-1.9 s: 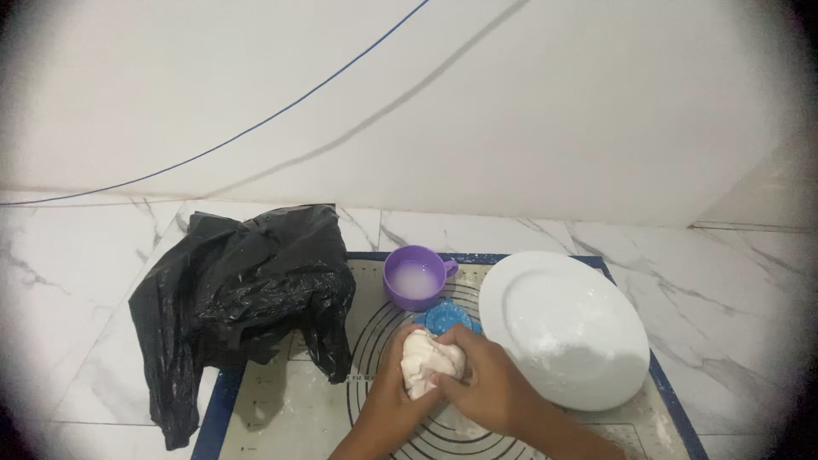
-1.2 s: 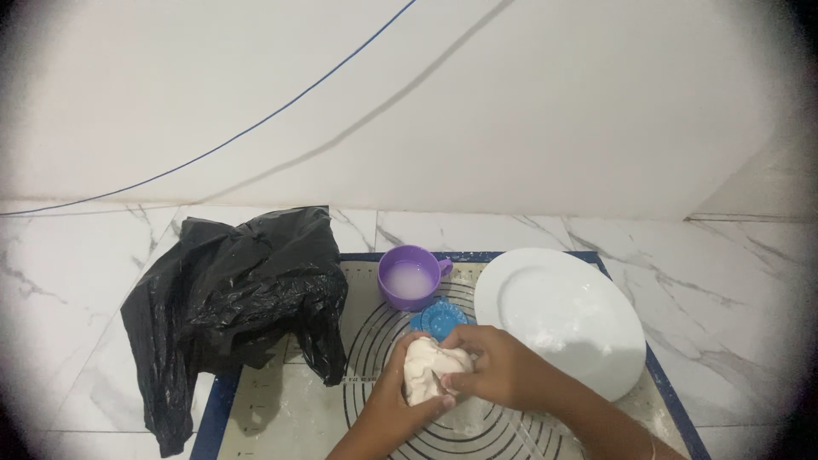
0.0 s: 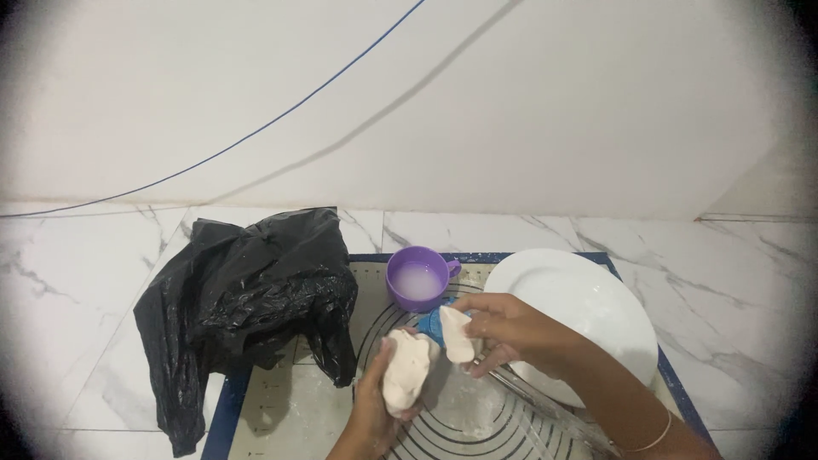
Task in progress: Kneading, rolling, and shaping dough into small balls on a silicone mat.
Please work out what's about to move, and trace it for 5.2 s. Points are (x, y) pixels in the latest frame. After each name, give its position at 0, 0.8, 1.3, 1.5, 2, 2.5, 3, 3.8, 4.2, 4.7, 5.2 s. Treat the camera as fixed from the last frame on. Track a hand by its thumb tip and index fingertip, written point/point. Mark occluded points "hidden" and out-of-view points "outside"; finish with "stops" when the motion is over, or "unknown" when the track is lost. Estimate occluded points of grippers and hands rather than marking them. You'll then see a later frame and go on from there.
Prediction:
large lump of white dough: (405, 372) (365, 361) (371, 348) (378, 348) (374, 346) (370, 347) (367, 347) (369, 349) (365, 366) stops
small piece of white dough: (456, 335) (472, 327) (499, 320) (527, 300) (595, 283) (586, 259) (591, 260) (634, 256) (623, 333) (533, 349) (473, 359)
left hand: (390, 337)/(416, 336) (346, 330)/(365, 332) (394, 333)/(381, 334) (394, 331)/(376, 331) (401, 345)/(373, 332) (399, 332)/(374, 320) (387, 332)/(371, 321) (388, 335)/(379, 328) (502, 396)/(504, 396) (497, 348)/(532, 359) (440, 329)/(475, 333)
right hand: (462, 328)/(445, 316) (462, 298)/(450, 318) (489, 264)/(492, 309) (514, 244)/(518, 294) (579, 231)/(595, 276) (601, 252)/(589, 246) (588, 234)/(574, 242) (678, 190)/(627, 245) (611, 271)/(610, 328) (531, 315)/(543, 371) (493, 323)/(466, 331)

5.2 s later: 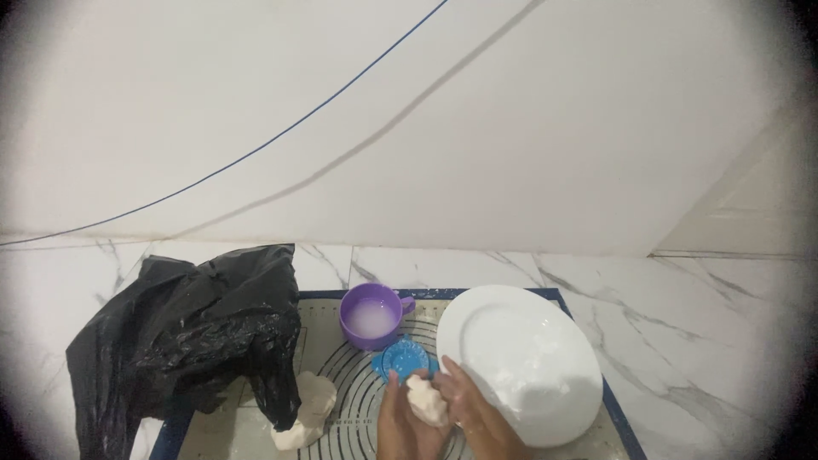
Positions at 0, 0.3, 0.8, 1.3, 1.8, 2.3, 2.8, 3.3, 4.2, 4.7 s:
small piece of white dough: (426, 401) (403, 406) (397, 406) (394, 404) (407, 367) (398, 394) (388, 388) (387, 387) (426, 374) (422, 374)
left hand: (391, 370)/(426, 375) (370, 356)/(396, 397) (379, 345)/(398, 405) (371, 342)/(397, 400) (394, 355)/(408, 346) (381, 343)/(407, 365) (371, 339)/(397, 375) (378, 339)/(396, 379) (419, 358)/(428, 359) (417, 356)/(425, 348)
right hand: (449, 363)/(423, 371) (502, 369)/(466, 348) (505, 376)/(449, 380) (502, 377)/(451, 386) (484, 396)/(480, 369) (528, 361)/(471, 366) (483, 401)/(458, 380) (480, 371)/(464, 375) (503, 395)/(500, 373) (519, 375)/(513, 377)

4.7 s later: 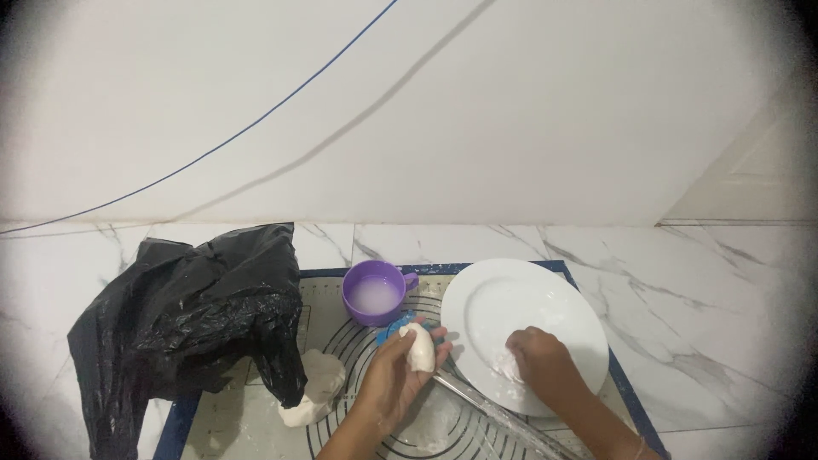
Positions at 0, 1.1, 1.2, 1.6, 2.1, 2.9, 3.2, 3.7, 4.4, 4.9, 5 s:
small piece of white dough: (419, 348) (405, 371) (400, 374) (401, 376) (425, 358) (484, 362) (527, 356) (540, 353) (520, 334) (547, 355) (549, 356)
left hand: (413, 331)/(422, 322) (394, 320)/(412, 359) (383, 313)/(403, 367) (391, 318)/(403, 372) (417, 355)/(428, 340) (472, 390)/(442, 342) (452, 374)/(441, 343) (452, 370)/(447, 348) stops
right hand: (519, 346)/(512, 348) (522, 339)/(518, 337) (521, 339)/(518, 338) (518, 341)/(516, 339) (529, 329)/(524, 333) (490, 330)/(461, 334) (524, 309)/(522, 337) (527, 331)/(522, 331) (528, 309)/(513, 316) (558, 295)/(548, 328) (556, 299)/(549, 332)

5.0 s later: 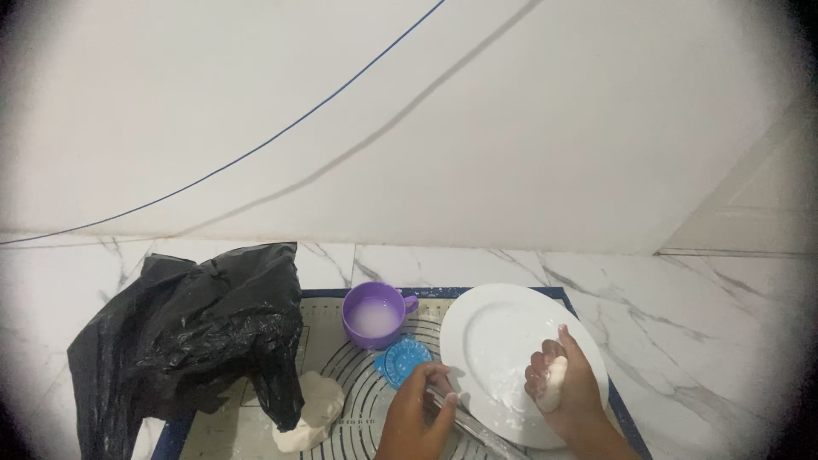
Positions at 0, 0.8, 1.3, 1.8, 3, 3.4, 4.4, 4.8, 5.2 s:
small piece of white dough: (552, 385) (541, 382) (513, 357) (526, 381) (524, 398) (437, 415) (412, 420) (412, 429) (406, 411)
left hand: (452, 392)/(449, 374) (454, 394)/(454, 377) (452, 398)/(450, 376) (452, 397)/(450, 378) (456, 399)/(456, 381) (422, 371)/(458, 370) (385, 351)/(414, 404) (405, 355)/(410, 409) (395, 357)/(405, 392)
right hand: (558, 326)/(552, 359) (543, 328)/(539, 362) (526, 339)/(507, 338) (535, 331)/(520, 353) (516, 343)/(510, 372) (482, 372)/(444, 372) (535, 343)/(477, 352) (537, 340)/(482, 354) (539, 342)/(485, 355)

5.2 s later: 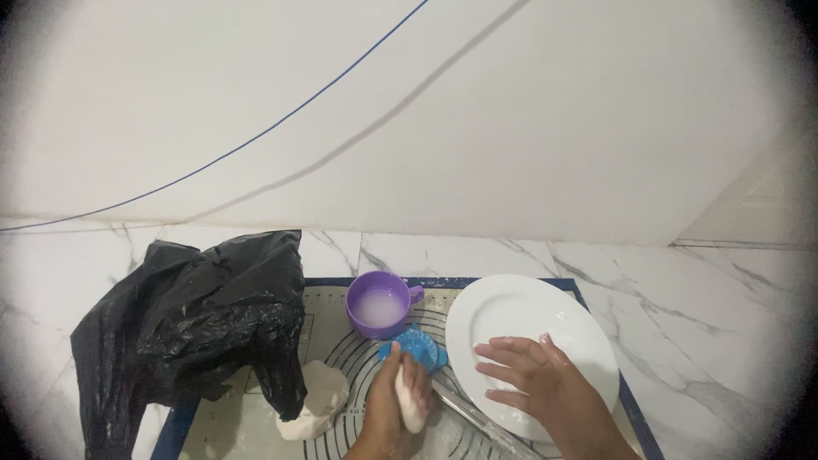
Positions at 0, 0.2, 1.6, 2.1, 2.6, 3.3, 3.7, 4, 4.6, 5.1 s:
small piece of white dough: (409, 400) (429, 379) (407, 403) (418, 398) (410, 404) (401, 401) (401, 400) (407, 408) (420, 449) outside
steel rolling pin: (505, 438) (505, 438) (505, 438) (505, 438) (505, 438) (505, 438) (505, 438) (505, 438) (505, 438) (522, 444)
left hand: (398, 345)/(408, 381) (414, 364)/(422, 354) (403, 343)/(406, 385) (402, 350)/(433, 373) (399, 343)/(415, 393) (393, 338)/(405, 395) (388, 340)/(405, 396) (394, 348)/(410, 410) outside/(442, 446) outside
right hand: (546, 333)/(490, 345) (549, 332)/(492, 343) (543, 331)/(490, 344) (542, 332)/(489, 345) (540, 332)/(487, 344) (538, 332)/(487, 343) (537, 334)/(483, 348) (546, 354)/(493, 367) (600, 391)/(528, 394) outside/(540, 458)

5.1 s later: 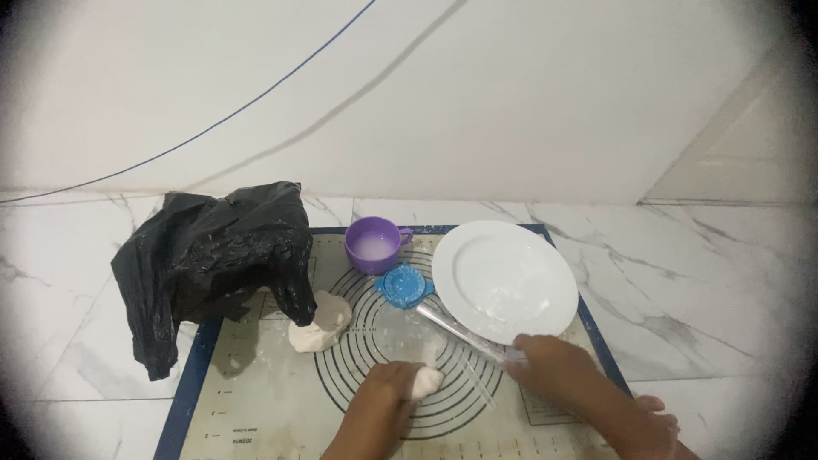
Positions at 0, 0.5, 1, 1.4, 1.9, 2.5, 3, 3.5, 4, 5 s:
steel rolling pin: (502, 359) (484, 341) (420, 389) (419, 394) (419, 409) (421, 420) (423, 423) (420, 408) (415, 398) (418, 415)
left hand: (412, 405)/(429, 372) (421, 413)/(422, 374) (400, 366)/(394, 339) (414, 377)/(403, 337) (420, 394)/(406, 337) (436, 421)/(412, 352) (436, 437)/(410, 362) (430, 412)/(401, 338) (427, 387)/(393, 315) (414, 393)/(400, 351)
right hand: (506, 361)/(514, 355) (491, 363)/(498, 359) (427, 400)/(426, 380) (429, 365)/(436, 342) (440, 368)/(447, 331) (441, 382)/(450, 335) (440, 390)/(448, 344) (445, 356)/(462, 319) (438, 338)/(461, 303) (443, 380)/(469, 339)

